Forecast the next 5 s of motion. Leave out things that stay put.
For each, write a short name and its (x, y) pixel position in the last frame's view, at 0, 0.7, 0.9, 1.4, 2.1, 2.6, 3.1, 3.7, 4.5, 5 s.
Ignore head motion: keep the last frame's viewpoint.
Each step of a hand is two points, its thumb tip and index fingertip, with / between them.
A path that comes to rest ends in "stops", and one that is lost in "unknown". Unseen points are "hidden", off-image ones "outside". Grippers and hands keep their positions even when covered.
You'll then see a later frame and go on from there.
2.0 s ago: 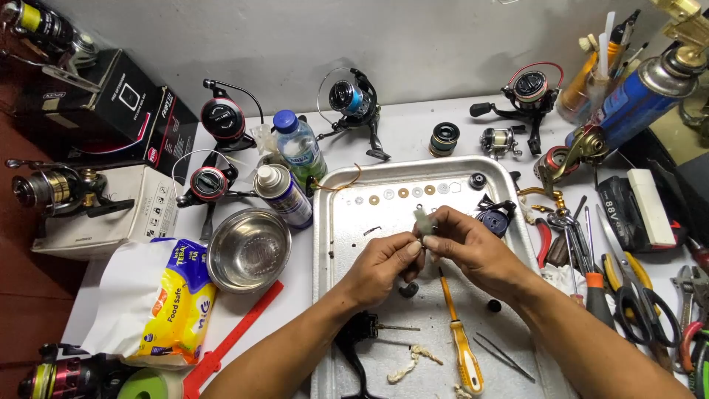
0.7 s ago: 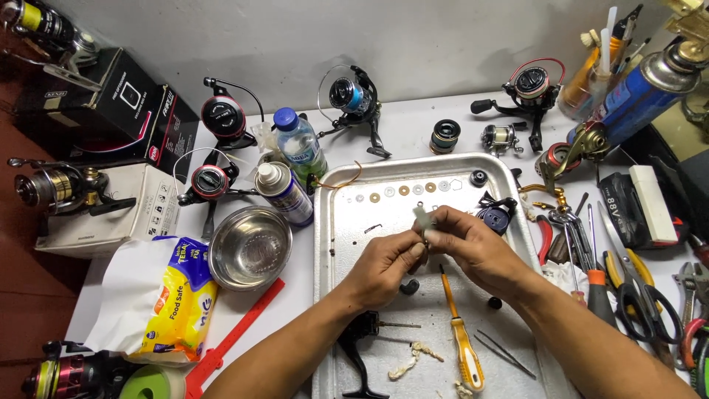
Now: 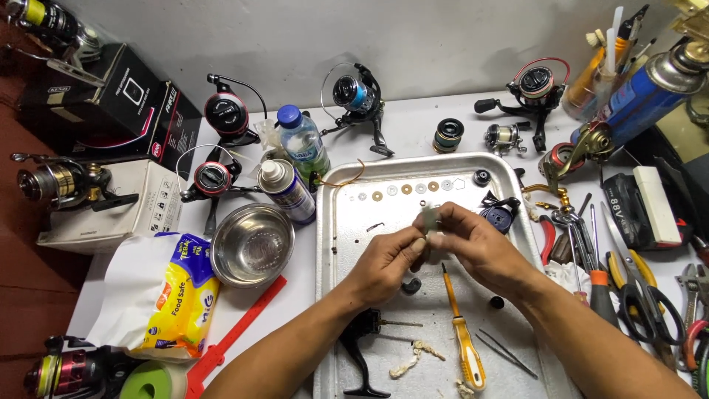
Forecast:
small gray-green sandpaper piece: (431, 219) (434, 213) (429, 225) (429, 227) (434, 214) (445, 202) (431, 212) (427, 217) (416, 230) (415, 235)
left hand: (420, 238)/(424, 263) (424, 242)/(429, 266) (424, 243)/(428, 267) (423, 243)/(422, 269) (424, 245)/(423, 272) (417, 239)/(414, 266) (416, 243)/(411, 266) (422, 234)/(425, 239) (424, 242)/(427, 256) (425, 248)/(426, 260)
right hand: (427, 236)/(426, 227) (423, 230)/(423, 229) (424, 243)/(429, 231) (426, 245)/(430, 232) (427, 230)/(423, 232) (438, 212)/(421, 224) (430, 224)/(428, 244) (433, 220)/(433, 248) (426, 230)/(427, 254) (426, 234)/(429, 255)

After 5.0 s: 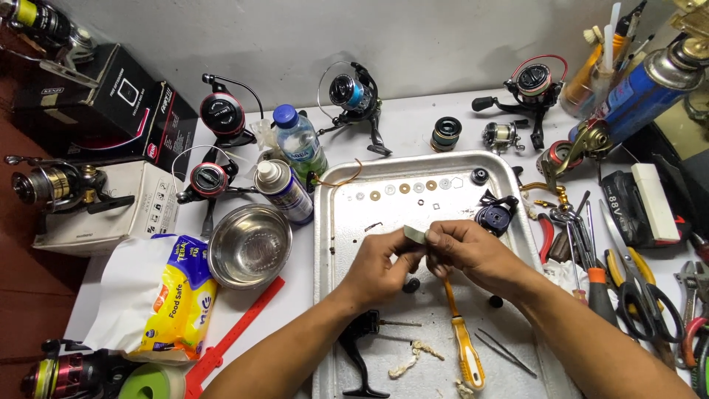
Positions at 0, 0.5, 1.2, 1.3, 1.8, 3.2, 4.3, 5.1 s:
small gray-green sandpaper piece: (414, 235) (417, 238) (423, 255) (424, 255) (437, 234) hidden (423, 222) (416, 225)
thin bent metal wire: hidden hidden hidden hidden (427, 249) hidden hidden (410, 227)
left hand: (425, 248)/(425, 260) (420, 245)/(425, 254) (427, 265)/(430, 272) (429, 265)/(430, 272) (422, 248)/(427, 257) (424, 257)/(425, 267) (417, 232)/(420, 233) (403, 221)/(410, 235)
right hand: (425, 234)/(428, 255) (426, 234)/(427, 256) (430, 259)/(440, 278) (430, 260)/(440, 279) (447, 230)/(450, 254) (437, 239)/(447, 272) (429, 228)/(425, 215) (423, 233)/(421, 240)

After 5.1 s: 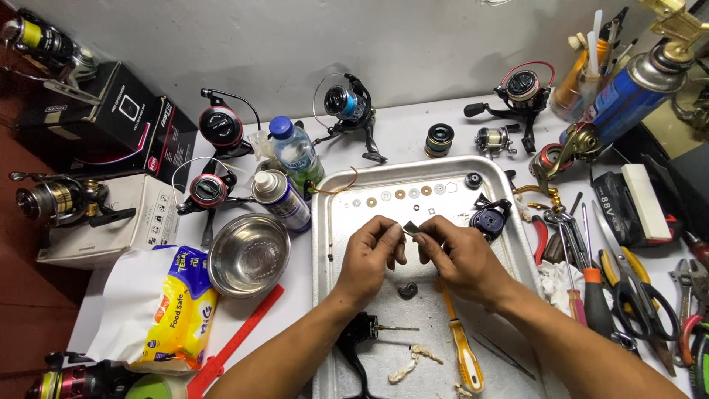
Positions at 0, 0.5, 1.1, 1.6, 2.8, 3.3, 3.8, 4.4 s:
small gray-green sandpaper piece: (411, 229) (419, 216) (413, 224) (415, 224) (414, 227) (415, 241) (414, 230) (418, 227)
thin bent metal wire: (404, 232) (407, 226) hidden hidden hidden (407, 236) (411, 244) (401, 229)
left hand: (398, 226)/(405, 239) (394, 220)/(401, 233) (410, 237)/(417, 248) (418, 246)/(419, 257) (415, 241)/(421, 255) (399, 233)/(404, 245) (404, 238)/(406, 254) (390, 224)/(396, 240)
right hand: (418, 237)/(416, 245) (427, 230)/(420, 214) (417, 238)/(421, 252) (419, 238)/(426, 254) (413, 237)/(420, 247) (414, 241)/(408, 240) (414, 246)/(419, 254) (422, 240)/(416, 235)

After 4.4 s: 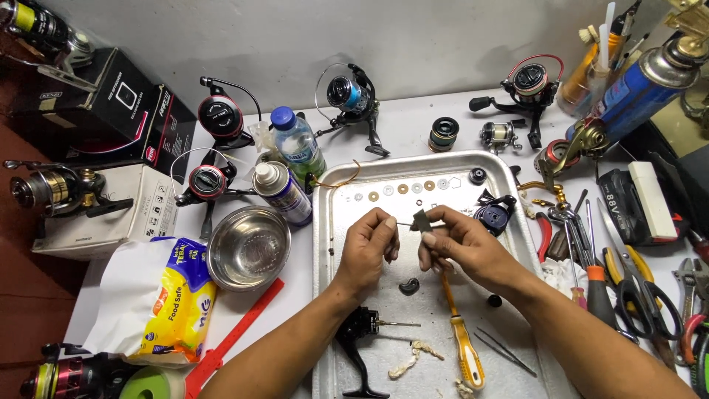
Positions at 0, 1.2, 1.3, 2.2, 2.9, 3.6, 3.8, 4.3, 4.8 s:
small gray-green sandpaper piece: (421, 223) (426, 237) (425, 241) (422, 239) (423, 237) (419, 239) (418, 240) (420, 240) (416, 235)
left hand: (393, 219)/(398, 235) (425, 245)/(425, 252) (433, 252)/(429, 254) (430, 253)/(426, 258) (416, 235)/(422, 246) (403, 227)/(407, 250) stops
right hand: (425, 235)/(419, 230) (430, 234)/(430, 235) (427, 236)/(431, 240) (425, 235)/(433, 243) (426, 231)/(422, 233) (420, 233)/(414, 239) stops

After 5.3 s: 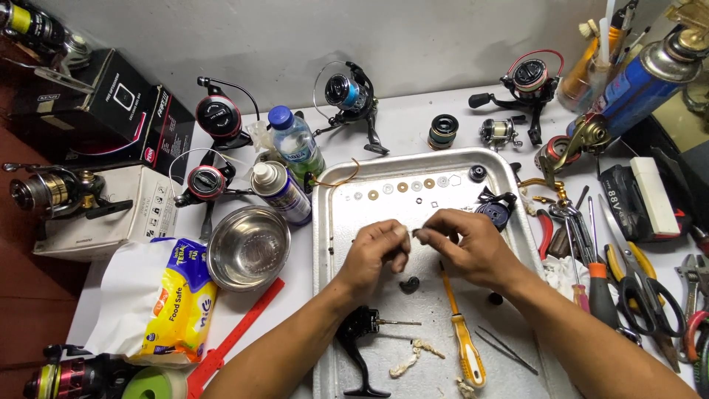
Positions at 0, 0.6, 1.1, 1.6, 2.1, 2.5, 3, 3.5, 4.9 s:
small gray-green sandpaper piece: (417, 234) (418, 233) (423, 233) (423, 233) (421, 235) (425, 232) (419, 237) (424, 235) (421, 220)
left hand: (404, 228)/(408, 250) (404, 227)/(410, 247) (423, 237)/(423, 247) (426, 244)/(425, 250) (422, 240)/(426, 246) (423, 239)/(426, 250) (425, 247)/(424, 260) (432, 248)/(431, 258) (392, 229)/(393, 253)

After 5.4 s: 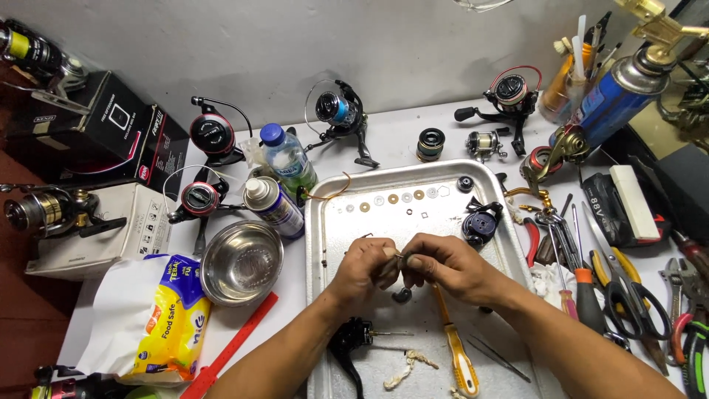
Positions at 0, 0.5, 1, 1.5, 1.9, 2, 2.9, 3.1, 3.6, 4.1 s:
small gray-green sandpaper piece: (404, 260) (407, 256) (405, 254) (407, 242) (408, 237) (415, 230) (407, 259) (409, 262) (417, 235) (416, 233)
left hand: (394, 252)/(382, 270) (394, 249)/(382, 266) (403, 255)/(394, 275) (404, 255)/(399, 277) (411, 260)/(404, 282) (398, 251)/(397, 271) (402, 253)/(396, 274) (398, 253)/(392, 271) (393, 250)/(389, 273) (413, 260)/(406, 273)
right hand: (408, 256)/(400, 268) (411, 251)/(407, 265) (406, 254)/(407, 273) (407, 244)/(411, 266) (409, 241)/(416, 264) (420, 225)/(421, 255) (409, 253)/(407, 268) (410, 255)/(406, 273) (425, 232)/(414, 246) (423, 230)/(420, 226)

